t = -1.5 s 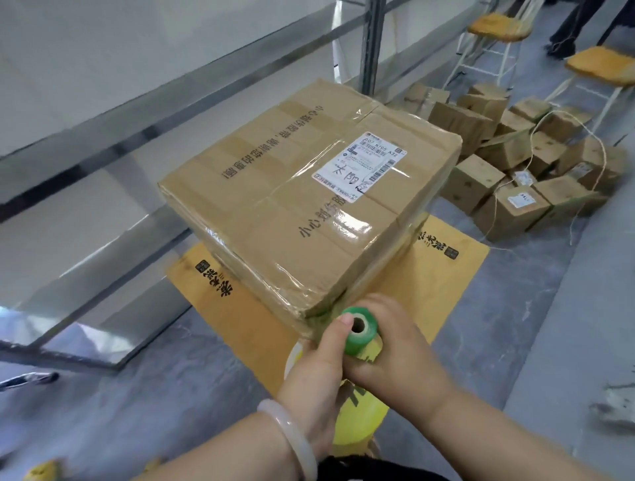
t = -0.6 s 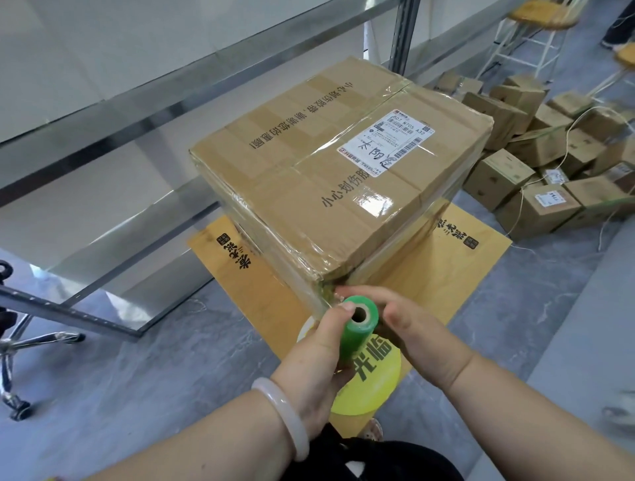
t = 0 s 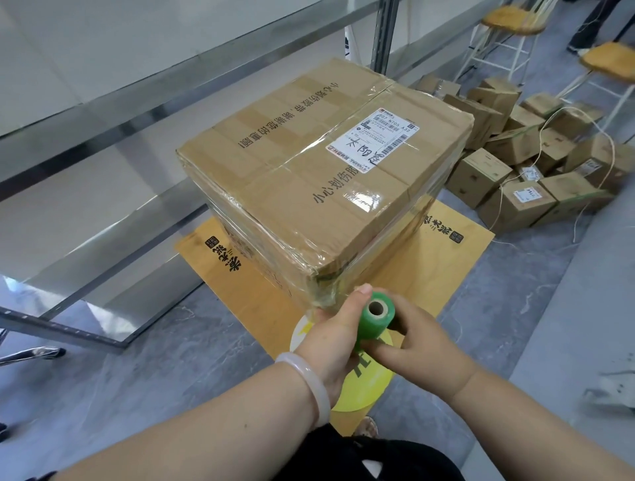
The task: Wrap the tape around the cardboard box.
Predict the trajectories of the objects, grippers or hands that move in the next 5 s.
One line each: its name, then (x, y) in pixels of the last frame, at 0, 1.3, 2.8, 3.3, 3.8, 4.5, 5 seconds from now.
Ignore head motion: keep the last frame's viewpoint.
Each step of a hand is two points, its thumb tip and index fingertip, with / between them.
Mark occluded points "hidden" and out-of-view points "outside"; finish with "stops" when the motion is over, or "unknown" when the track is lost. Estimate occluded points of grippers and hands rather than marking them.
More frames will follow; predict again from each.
green roll of clear wrapping tape: (375, 314) (405, 247) (437, 226) (437, 198) (460, 179) (454, 175) (465, 169)
left hand: (373, 281)/(359, 298) (405, 235)/(388, 264) (440, 191)/(395, 239) (456, 189)/(407, 216) (476, 167)/(404, 222) (460, 168)/(441, 190) (471, 161)/(452, 175)
right hand: (360, 343)/(354, 298) (386, 270)/(396, 247) (443, 242)/(430, 218) (444, 214)/(441, 195) (452, 198)/(459, 177) (480, 182)/(458, 166) (476, 179)/(463, 156)

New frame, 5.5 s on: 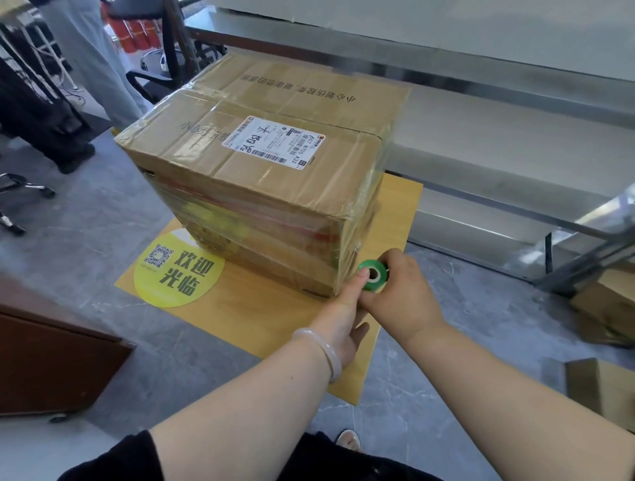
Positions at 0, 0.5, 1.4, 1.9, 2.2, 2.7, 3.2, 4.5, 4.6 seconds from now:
green roll of clear wrapping tape: (371, 276) (384, 254) (378, 215) (389, 200) (393, 193) (394, 176) (402, 163) (407, 146) (407, 140)
left hand: (374, 265)/(378, 278) (375, 249)/(384, 260) (385, 209)/(379, 219) (387, 190)/(369, 211) (400, 178)/(369, 206) (397, 171)/(393, 179) (412, 142)/(378, 185) (403, 129)/(392, 147) (409, 111)/(384, 155)
right hand: (357, 281)/(375, 271) (370, 270)/(379, 252) (373, 233)/(377, 215) (386, 218)/(387, 200) (404, 205)/(378, 186) (406, 186)/(387, 172) (405, 178)/(399, 161) (422, 152)/(399, 144) (420, 147)/(403, 137)

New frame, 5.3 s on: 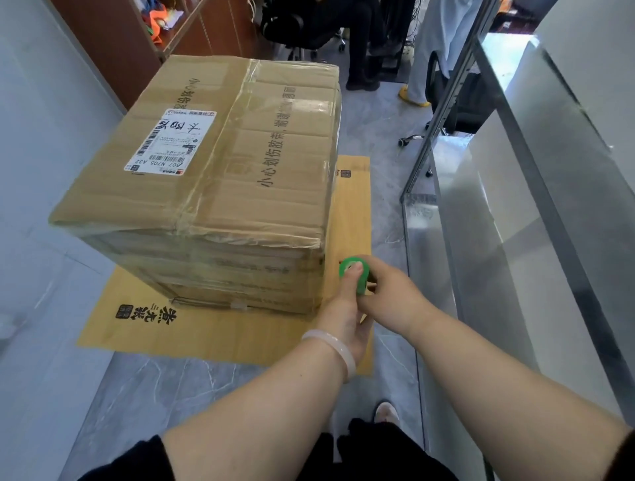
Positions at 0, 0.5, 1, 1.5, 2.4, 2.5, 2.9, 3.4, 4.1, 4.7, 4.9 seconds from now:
green roll of clear wrapping tape: (354, 274) (341, 243) (358, 224) (338, 217) (343, 207) (342, 210) (343, 212) (356, 205) (353, 196) (364, 178) (353, 170)
left hand: (359, 267)/(368, 271) (340, 233)/(351, 238) (355, 216)/(364, 223) (335, 203)/(344, 218) (343, 207)/(345, 211) (342, 207)/(346, 213) (350, 194)/(334, 223) (362, 192)/(323, 241) (352, 187)/(326, 246) (340, 168)/(333, 237) (344, 153)/(336, 227)
right hand: (355, 296)/(341, 268) (344, 264)/(332, 236) (353, 242)/(347, 218) (346, 237)/(330, 216) (352, 228)/(333, 215) (355, 225)/(334, 217) (358, 215)/(334, 209) (371, 210)/(341, 201) (371, 183)/(342, 186) (377, 168)/(351, 177) (370, 166)/(352, 165)

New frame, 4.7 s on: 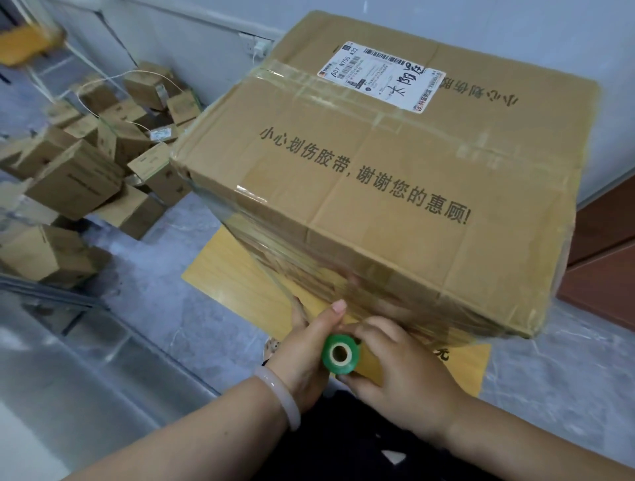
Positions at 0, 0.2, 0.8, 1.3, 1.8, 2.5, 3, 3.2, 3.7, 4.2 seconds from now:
green roll of clear wrapping tape: (340, 354) (364, 347) (383, 368) (423, 368) (435, 362) (457, 361) (476, 351) (487, 348) (487, 330) (495, 312)
left hand: (354, 311)/(299, 291) (369, 320)/(317, 306) (405, 374)/(341, 327) (466, 376)/(349, 322) (465, 354)/(356, 328) (496, 372)/(370, 326) (523, 369)/(417, 340) (518, 358)/(473, 338) (506, 327)/(469, 325) (505, 306)/(497, 303)
right hand: (336, 375)/(336, 323) (350, 369)/(366, 342) (387, 397)/(377, 344) (425, 402)/(424, 354) (456, 405)/(444, 355) (462, 394)/(452, 351) (470, 382)/(485, 344) (478, 375)/(473, 336) (501, 360)/(482, 321) (512, 334)/(483, 290)

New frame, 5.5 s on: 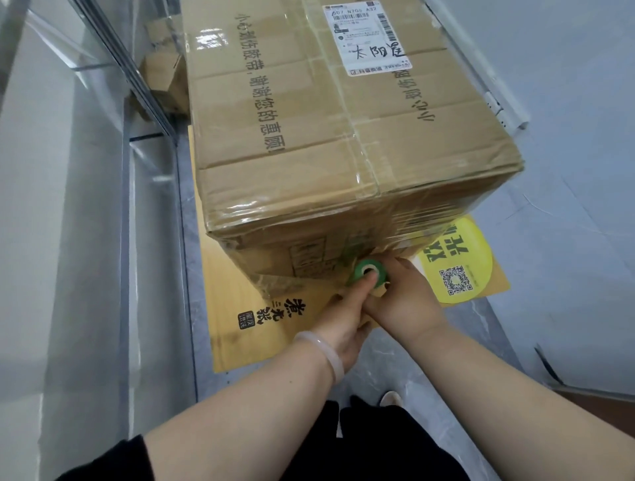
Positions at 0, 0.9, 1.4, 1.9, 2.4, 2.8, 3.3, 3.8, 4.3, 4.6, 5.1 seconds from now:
green roll of clear wrapping tape: (368, 274) (402, 277) (428, 273) (453, 261) (467, 253) (467, 244) (489, 225) (475, 209) (465, 195) (453, 192) (431, 180)
left hand: (374, 275)/(380, 279) (407, 272)/(376, 276) (457, 261)/(373, 279) (476, 250)/(387, 267) (479, 244)/(388, 267) (486, 238)/(408, 252) (511, 227)/(399, 261) (499, 199)/(462, 219) (483, 187)/(441, 210) (464, 186)/(435, 212) (439, 164)/(421, 188)
right hand: (349, 288)/(361, 263) (407, 299)/(395, 269) (435, 299)/(418, 268) (460, 281)/(438, 255) (468, 274)/(475, 249) (472, 265)/(457, 234) (474, 243)/(477, 225) (472, 228)/(464, 208) (481, 209)/(452, 193) (467, 207)/(446, 190) (457, 186)/(417, 179)

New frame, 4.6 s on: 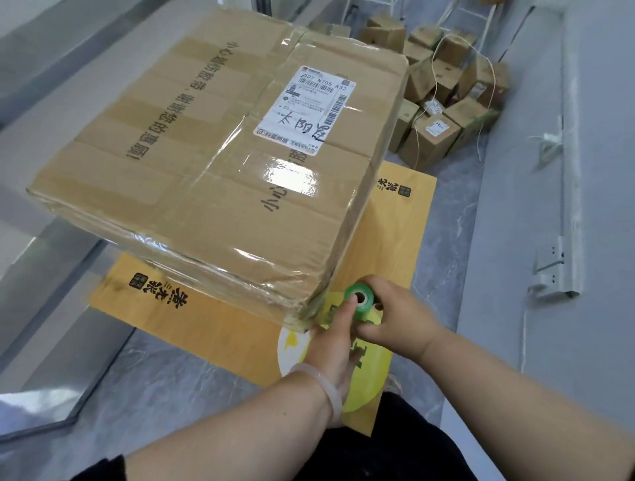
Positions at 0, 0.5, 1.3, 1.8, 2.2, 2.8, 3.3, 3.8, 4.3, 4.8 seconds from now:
green roll of clear wrapping tape: (358, 300) (352, 276) (370, 248) (364, 231) (377, 223) (373, 203) (388, 188) (385, 174) (386, 159) (380, 155)
left hand: (357, 300)/(348, 309) (361, 265)/(353, 277) (371, 243)/(348, 268) (380, 223)/(343, 255) (373, 207)/(345, 252) (374, 203)/(342, 253) (401, 170)/(363, 223) (391, 150)/(362, 198) (391, 129)/(353, 210) (397, 134)/(365, 187)
right hand: (353, 324)/(350, 293) (363, 297)/(339, 266) (371, 268)/(357, 245) (381, 246)/(366, 224) (393, 235)/(372, 215) (393, 217)/(373, 200) (392, 205)/(384, 185) (403, 183)/(380, 171) (401, 166)/(383, 157) (391, 165)/(379, 151)

